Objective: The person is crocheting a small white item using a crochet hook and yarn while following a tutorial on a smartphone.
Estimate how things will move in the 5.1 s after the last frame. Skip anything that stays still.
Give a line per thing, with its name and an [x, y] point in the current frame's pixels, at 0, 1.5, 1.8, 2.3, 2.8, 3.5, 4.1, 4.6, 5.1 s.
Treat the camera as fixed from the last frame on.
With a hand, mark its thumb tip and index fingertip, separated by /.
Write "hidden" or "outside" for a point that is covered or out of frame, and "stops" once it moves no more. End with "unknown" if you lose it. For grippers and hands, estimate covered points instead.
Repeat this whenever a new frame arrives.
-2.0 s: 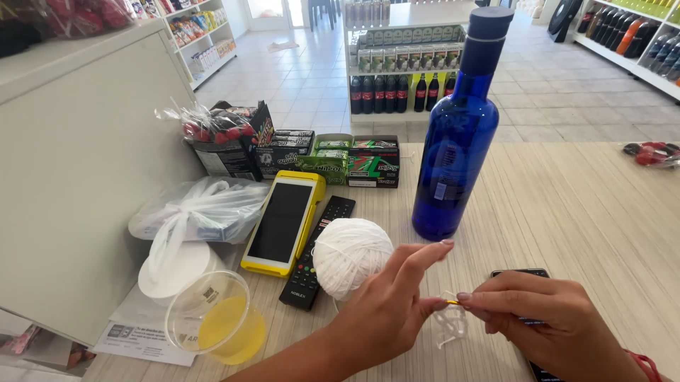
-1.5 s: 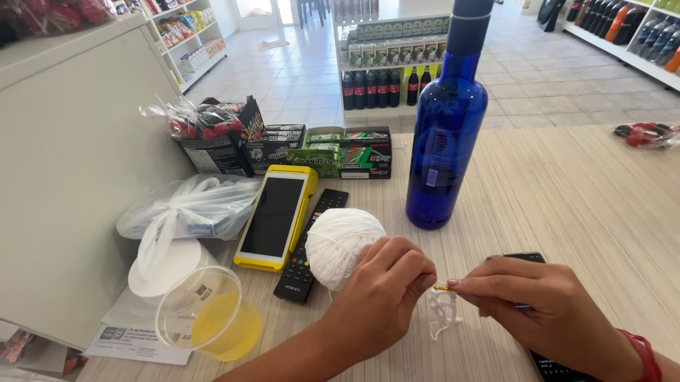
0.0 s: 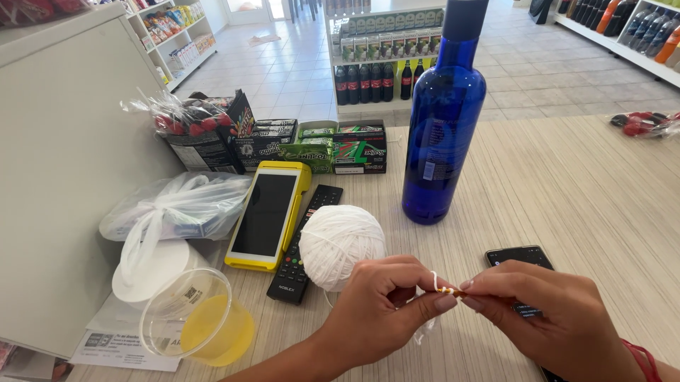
gold crochet hook: [455, 292] [452, 297] [448, 288] [454, 270] [458, 268] [466, 271] [468, 284] [466, 291] [469, 277]
small white crochet piece: [430, 317] hidden [436, 307] [441, 273] [446, 272] [442, 283] [441, 296] [450, 300] [451, 306]
left hand: [454, 298]/[441, 304] [454, 301]/[452, 307] [448, 295]/[455, 286] [434, 276]/[443, 254] [439, 283]/[445, 260] [445, 298]/[450, 284] [435, 290]/[449, 299] [453, 307]/[452, 307] [448, 320]/[450, 303]
right hand: [468, 305]/[471, 291] [482, 302]/[453, 289] [483, 295]/[463, 284] [471, 288]/[457, 272] [472, 284]/[458, 272] [497, 266]/[481, 269] [499, 273]/[480, 278] [488, 295]/[451, 286] [494, 282]/[464, 273]

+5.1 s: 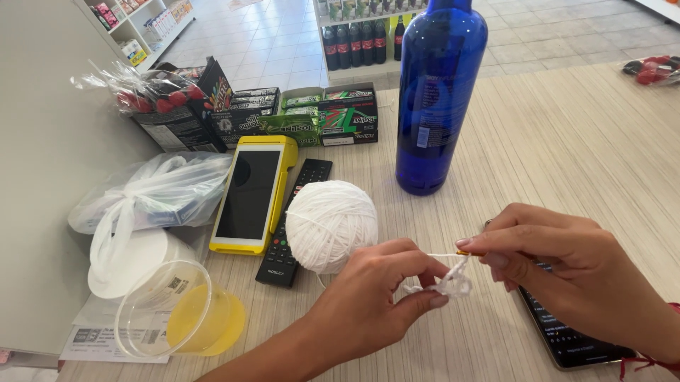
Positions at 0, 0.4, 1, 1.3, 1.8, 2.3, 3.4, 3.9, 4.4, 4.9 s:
gold crochet hook: [467, 253] [462, 255] [451, 278] [448, 283] [452, 277] [450, 255] [436, 274] [445, 272] [448, 274] [454, 271]
small white crochet piece: [448, 284] [446, 278] [444, 290] [442, 289] [446, 289] [438, 261] [437, 293] [432, 285] [442, 282] [443, 271]
left hand: [445, 299]/[446, 281] [447, 289]/[439, 286] [456, 318]/[439, 278] [451, 309]/[436, 271] [434, 278]/[429, 263] [438, 265]/[434, 265] [432, 259]/[417, 258] [413, 256]/[423, 273] [451, 290]/[428, 277] [447, 280]/[441, 274]
right hand: [494, 257]/[461, 249] [495, 253]/[467, 249] [476, 280]/[465, 272] [482, 279]/[463, 274] [487, 269]/[469, 269] [479, 272]/[464, 253] [478, 279]/[461, 267] [477, 273]/[465, 267] [480, 272]/[462, 266] [485, 267]/[466, 265]

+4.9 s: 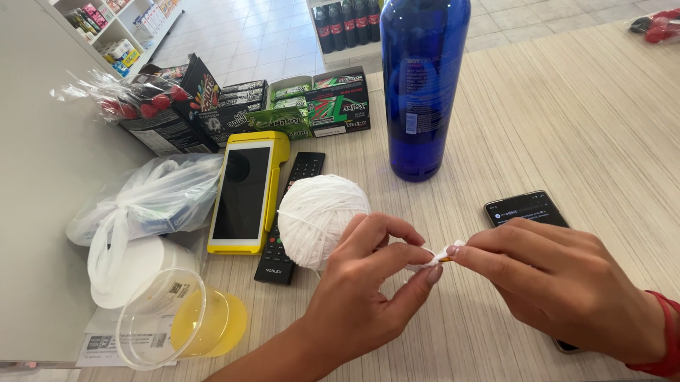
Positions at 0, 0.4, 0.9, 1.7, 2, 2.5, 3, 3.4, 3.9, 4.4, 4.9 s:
gold crochet hook: [446, 259] [447, 262] [446, 272] [440, 263] [443, 247] [449, 240] [439, 260] [442, 257] [445, 261] [449, 253] [459, 248]
small white crochet piece: [433, 261] [436, 264] [433, 274] [429, 280] [451, 261] [446, 254] [441, 269] [439, 276] [437, 278] [434, 270] [431, 270]
left hand: [437, 270]/[432, 263] [426, 262]/[433, 260] [449, 278]/[436, 270] [460, 293]/[441, 257] [447, 269]/[427, 231] [449, 267]/[433, 224] [448, 272]/[430, 268] [446, 271]/[443, 260] [447, 276]/[443, 272] [445, 272]/[438, 273] [440, 269]/[443, 272]
right hand: [478, 253]/[457, 252] [475, 264]/[462, 254] [466, 272]/[451, 273] [468, 266]/[444, 265] [468, 258]/[449, 256] [474, 249]/[458, 248] [464, 265]/[446, 262] [463, 262]/[450, 255] [470, 269]/[451, 249] [482, 241]/[468, 243] [503, 242]/[476, 238]

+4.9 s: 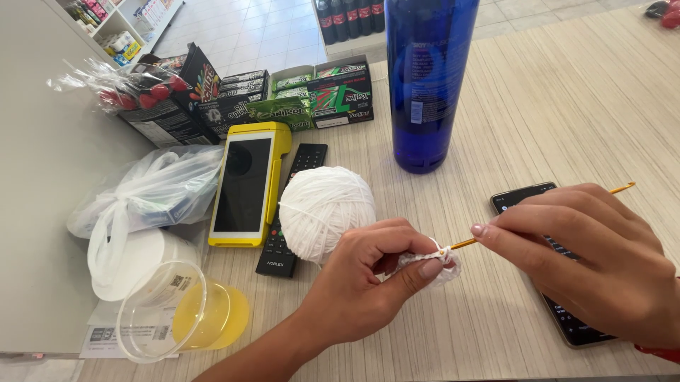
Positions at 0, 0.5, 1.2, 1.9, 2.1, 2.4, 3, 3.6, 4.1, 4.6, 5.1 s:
gold crochet hook: [465, 243] [467, 249] [463, 255] [453, 257] [453, 259] [456, 255] [461, 255] [465, 253] [461, 263] [451, 258] [453, 249]
small white crochet piece: [436, 265] [436, 266] [429, 271] [425, 264] [420, 267] [414, 270] [416, 268] [416, 267] [416, 272] [427, 270] [439, 265]
left hand: [445, 265]/[448, 267] [436, 264]/[440, 267] [462, 289]/[442, 262] [456, 268]/[451, 245] [455, 268]/[445, 256] [454, 273]/[444, 261] [454, 276]/[438, 271] [454, 277]/[443, 271] [456, 281]/[445, 272] [461, 279]/[432, 284] [457, 279]/[445, 274]
right hand: [511, 237]/[483, 232] [503, 243]/[484, 236] [497, 248]/[481, 245] [503, 244]/[470, 247] [503, 238]/[471, 248] [504, 251]/[477, 244] [497, 254]/[481, 242] [500, 249]/[484, 243] [481, 256]/[470, 254] [472, 257]/[456, 265] [475, 253]/[459, 259]

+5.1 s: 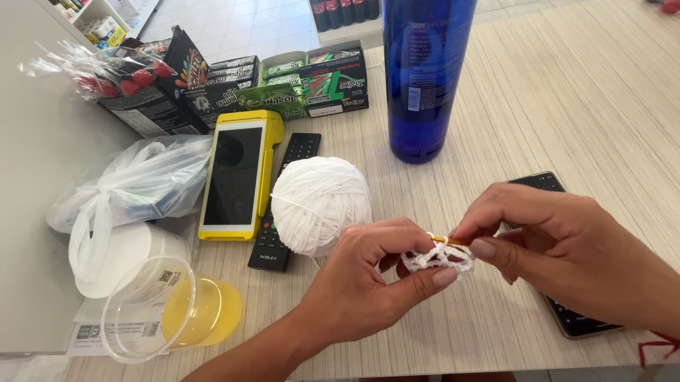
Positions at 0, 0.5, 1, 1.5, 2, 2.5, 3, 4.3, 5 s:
left hand: [456, 272]/[444, 267] [455, 269]/[434, 257] [446, 259]/[440, 244] [445, 263]/[438, 236] [452, 268]/[457, 220] [456, 283]/[459, 218] [446, 258]/[440, 243] [439, 258]/[415, 243] [448, 255]/[434, 225]
right hand: [475, 244]/[458, 250] [475, 248]/[457, 248] [481, 243]/[465, 244] [481, 241]/[466, 241] [477, 239]/[457, 243] [478, 246]/[457, 249] [477, 245]/[455, 247] [469, 246]/[450, 251] [476, 245]/[445, 222]

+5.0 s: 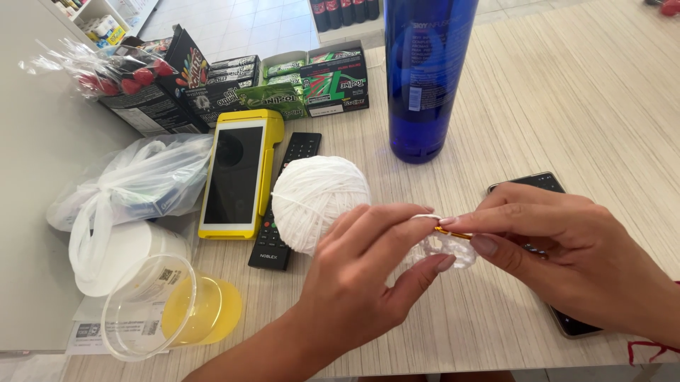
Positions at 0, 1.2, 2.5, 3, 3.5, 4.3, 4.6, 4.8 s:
gold crochet hook: [454, 233] [456, 231] [449, 244] [449, 244] [460, 238] [464, 246] [439, 247] [439, 244]
small white crochet piece: [446, 250] [452, 249] [441, 260] [442, 262] [443, 264] [444, 266] [438, 261] [414, 260]
left hand: [449, 255]/[435, 226] [441, 243]/[444, 217] [448, 252]/[442, 243] [450, 255]/[444, 245] [449, 257]/[435, 254] [446, 260]/[440, 257] [451, 260]/[441, 260] [446, 254]/[446, 241]
right hand: [476, 245]/[446, 223] [478, 240]/[451, 226] [470, 250]/[460, 233] [478, 242]/[468, 233] [501, 219]/[480, 226] [495, 235]/[483, 234] [475, 255]/[438, 238] [478, 251]/[449, 235]

